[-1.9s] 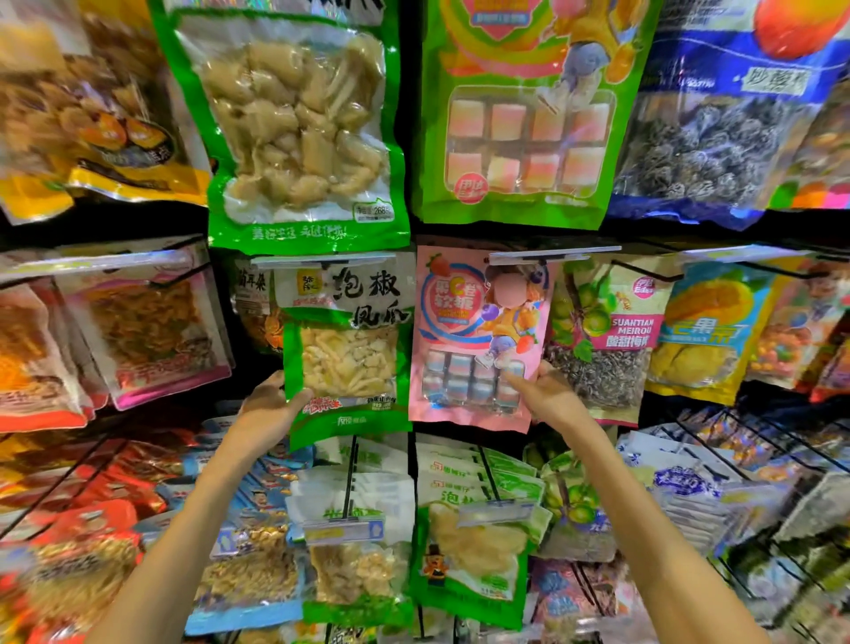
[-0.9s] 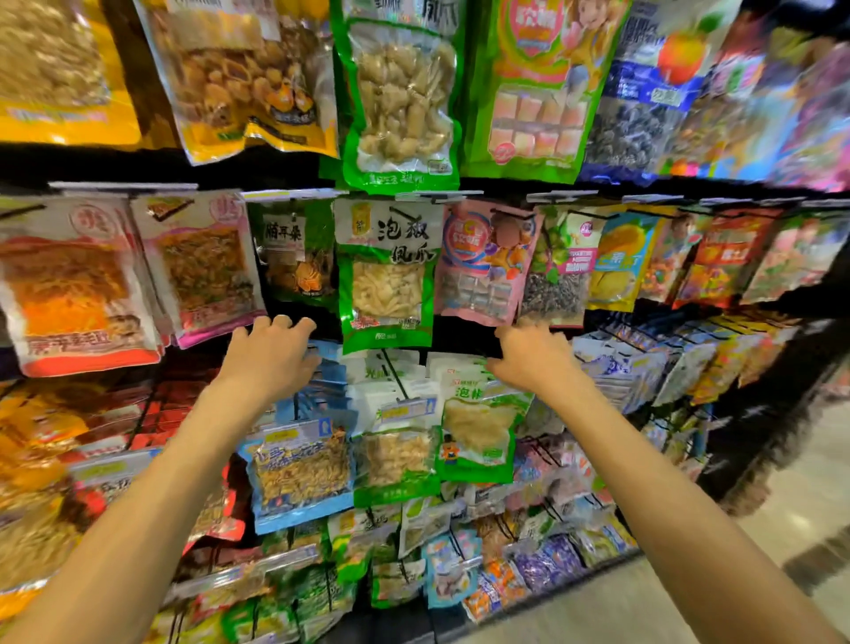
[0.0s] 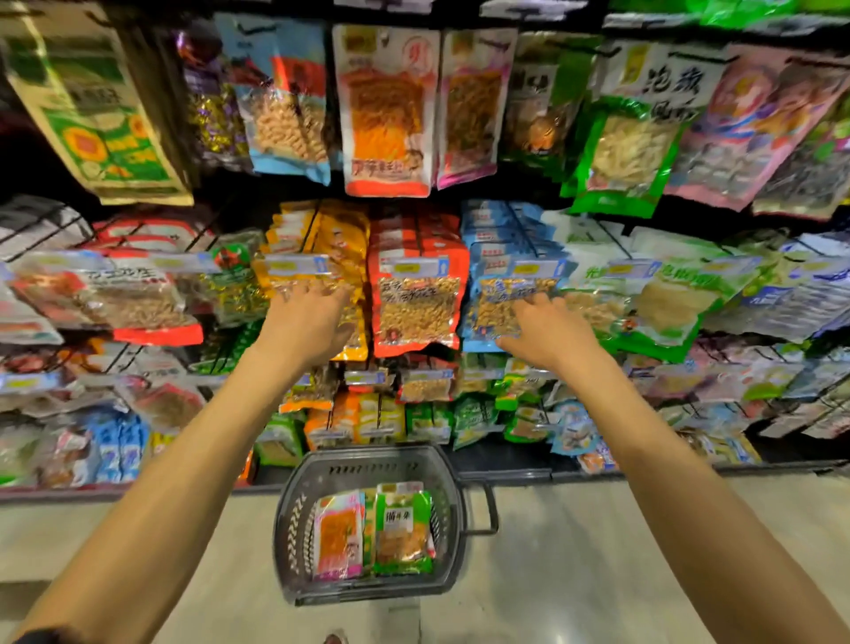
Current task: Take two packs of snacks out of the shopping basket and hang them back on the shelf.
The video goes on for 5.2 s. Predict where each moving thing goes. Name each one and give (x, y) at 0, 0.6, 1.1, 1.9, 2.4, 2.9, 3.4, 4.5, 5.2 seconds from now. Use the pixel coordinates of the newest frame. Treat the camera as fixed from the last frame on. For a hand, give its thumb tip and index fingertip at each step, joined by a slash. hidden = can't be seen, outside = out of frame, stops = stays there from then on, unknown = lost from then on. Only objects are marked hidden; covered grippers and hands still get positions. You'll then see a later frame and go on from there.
pink and white konjac snack pack: (339, 535) (339, 535) (339, 535) (339, 531) (348, 532) (334, 512) (297, 451) (289, 394) (494, 258)
green cat-ear crisps pack: (402, 530) (402, 530) (402, 530) (403, 528) (403, 525) (399, 501) (385, 439) (448, 373) (650, 273)
left hand: (354, 324)/(344, 293) (279, 423)/(278, 404) (305, 514)/(302, 506) (340, 545)/(317, 524) (347, 540)/(336, 533) (324, 522)/(326, 518) (285, 460)/(289, 457) (262, 410)/(267, 392) (470, 266)/(473, 253)
right hand: (498, 335)/(517, 307) (373, 434)/(395, 416) (371, 511)/(385, 513) (399, 529)/(430, 527) (401, 530)/(412, 531) (396, 504)/(401, 503) (389, 444)/(397, 439) (469, 384)/(483, 355) (674, 281)/(684, 271)

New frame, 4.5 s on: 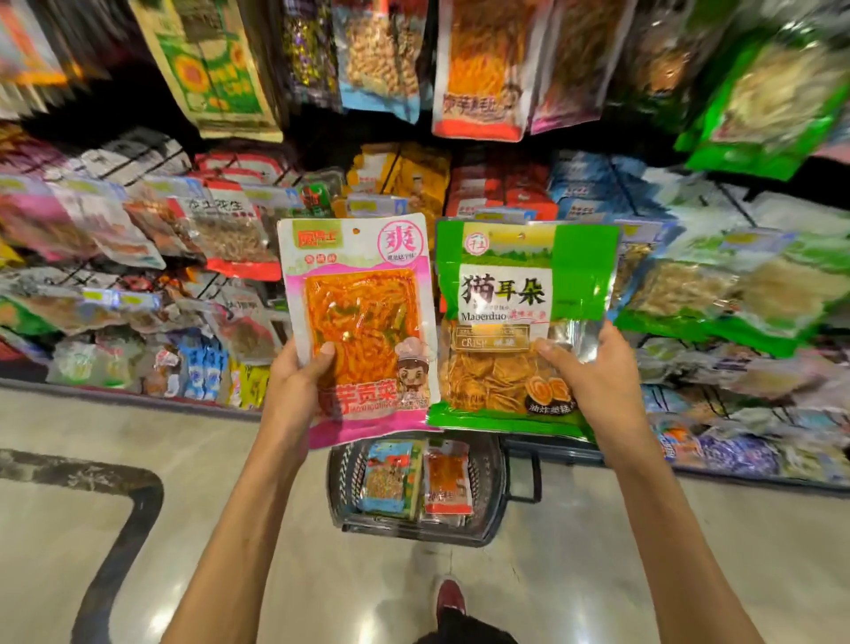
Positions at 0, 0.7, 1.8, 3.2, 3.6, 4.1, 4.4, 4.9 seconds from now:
pink and white konjac snack pack: (361, 329) (584, 210) (609, 78) (575, 73) (570, 72) (575, 72) (579, 63) (587, 53)
green cat-ear crisps pack: (523, 328) (808, 234) (831, 82) (780, 53) (739, 46) (711, 48) (717, 41) (715, 42)
left hand: (336, 341)/(341, 324) (563, 214)/(568, 200) (598, 70)/(597, 70) (570, 67)/(568, 76) (567, 61)/(564, 64) (582, 68)/(577, 92) (566, 83)/(552, 107) (540, 129)/(529, 107)
right hand: (545, 341)/(566, 312) (817, 249)/(833, 239) (839, 102)/(844, 85) (799, 67)/(803, 53) (744, 69)/(750, 60) (715, 79)/(719, 84) (713, 100)/(718, 117) (729, 179)/(750, 156)

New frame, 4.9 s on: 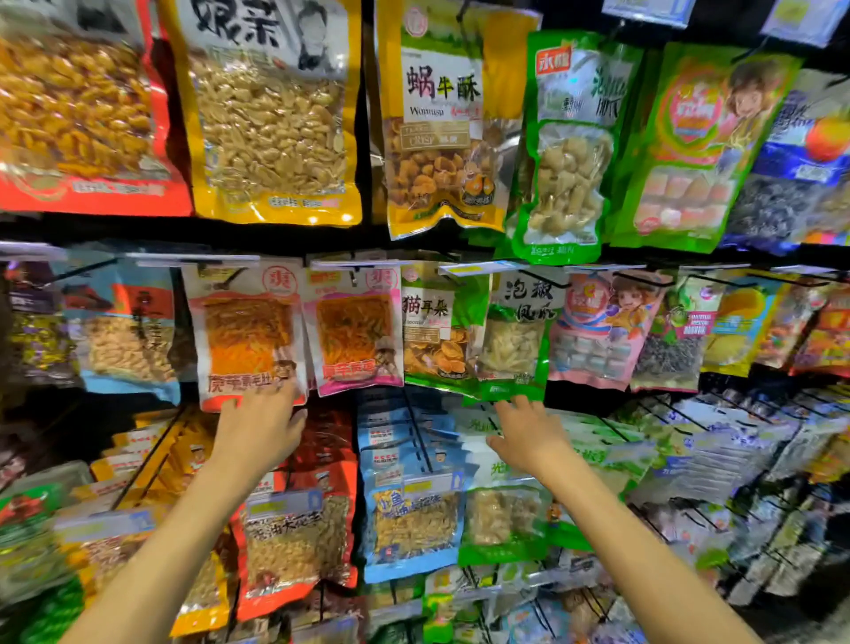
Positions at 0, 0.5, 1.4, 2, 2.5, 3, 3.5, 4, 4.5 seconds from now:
left hand: (306, 410)/(295, 387) (217, 526)/(209, 495) outside outside outside outside outside outside outside
right hand: (488, 434)/(500, 407) (432, 576)/(452, 520) outside outside outside outside outside outside outside

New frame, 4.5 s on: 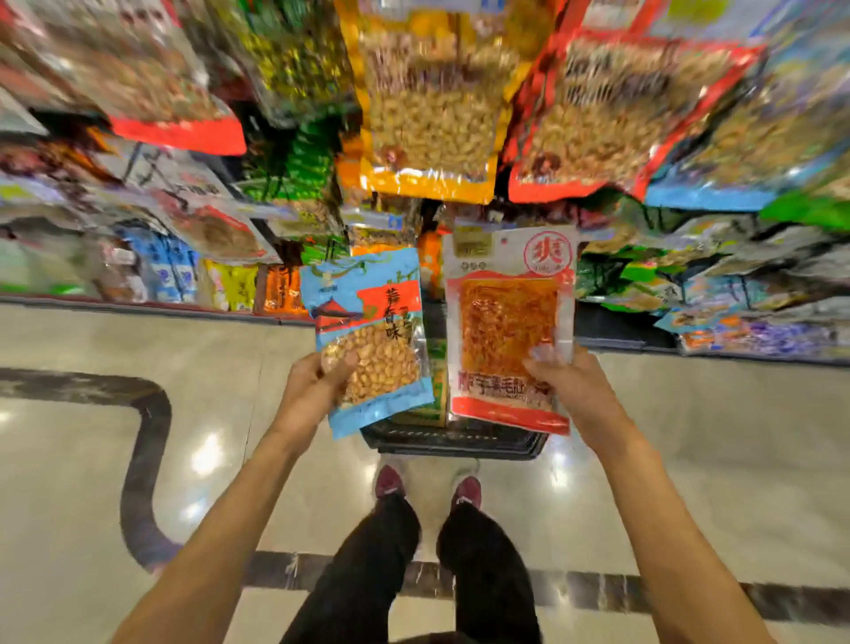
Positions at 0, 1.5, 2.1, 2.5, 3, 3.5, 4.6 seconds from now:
blue peanut pack: (369, 340) hidden hidden hidden hidden hidden outside
red and white konjac snack pack: (510, 328) outside outside outside outside outside outside
left hand: (352, 356)/(360, 351) outside unknown
right hand: (520, 354)/(521, 340) outside outside outside outside outside outside

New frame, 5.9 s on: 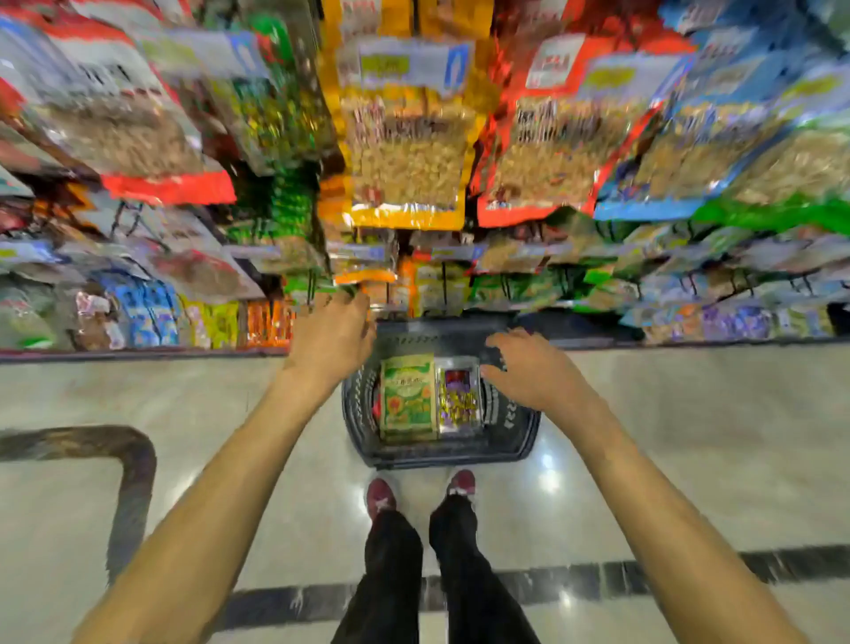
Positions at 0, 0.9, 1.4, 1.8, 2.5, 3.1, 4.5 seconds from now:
tan and green sunflower seed bag: (408, 397) (408, 397) (411, 389) (421, 389) (419, 384) (240, 585) outside
clear purple beef cube pack: (458, 396) (458, 396) (458, 391) (462, 385) (481, 376) (492, 405) (128, 41)
left hand: (370, 326)/(360, 305) (399, 408)/(392, 405) (405, 396)/(388, 406) (415, 406)/(408, 404) (391, 413)/(387, 408) (188, 554)/(214, 536) outside
right hand: (480, 365)/(492, 341) (455, 412)/(467, 407) (460, 402)/(480, 397) (462, 398)/(474, 392) (488, 389)/(490, 376) (519, 409)/(509, 380) (138, 7)/outside

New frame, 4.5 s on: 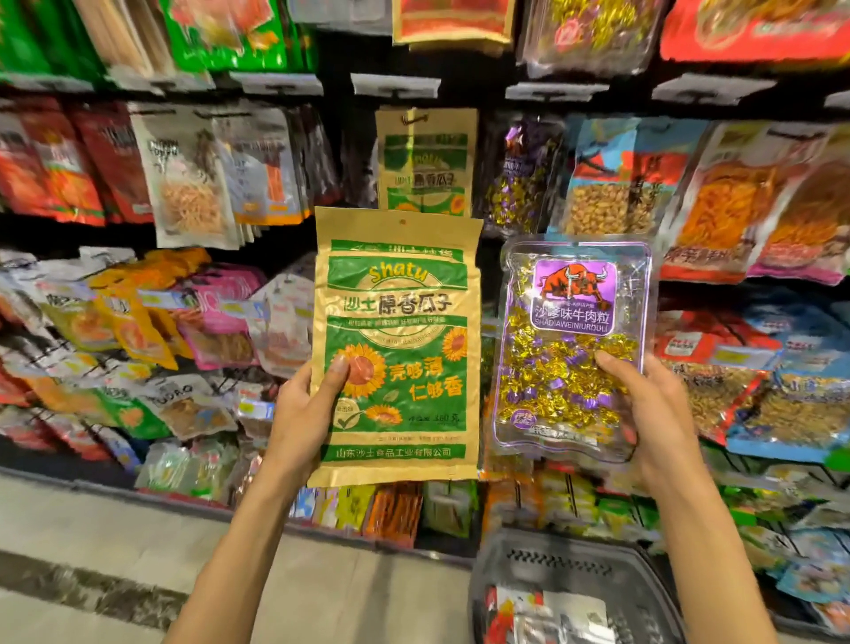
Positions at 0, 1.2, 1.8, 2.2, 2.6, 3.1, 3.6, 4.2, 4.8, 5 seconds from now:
tan and green sunflower seed bag: (396, 348) (403, 233) (405, 234) (411, 232) (406, 230) (409, 227) (408, 217) (409, 219) (419, 206) (417, 205)
clear purple beef cube pack: (572, 348) (558, 249) (560, 238) (567, 239) (567, 243) (560, 235) (531, 218) (533, 220) (524, 202) (523, 201)
left hand: (344, 348)/(356, 353) (356, 231)/(374, 247) (358, 228)/(376, 245) (363, 227)/(381, 243) (358, 227)/(376, 244) (366, 214)/(380, 235) (374, 205)/(377, 216) (373, 213)/(377, 225) (385, 202)/(388, 202) (388, 208)/(392, 209)
right hand: (601, 345)/(603, 337) (580, 252)/(581, 239) (582, 239)/(583, 228) (590, 242)/(591, 228) (590, 243)/(592, 230) (583, 234)/(583, 223) (556, 209)/(559, 198) (556, 212)/(559, 202) (537, 202)/(540, 198) (536, 197)/(538, 209)

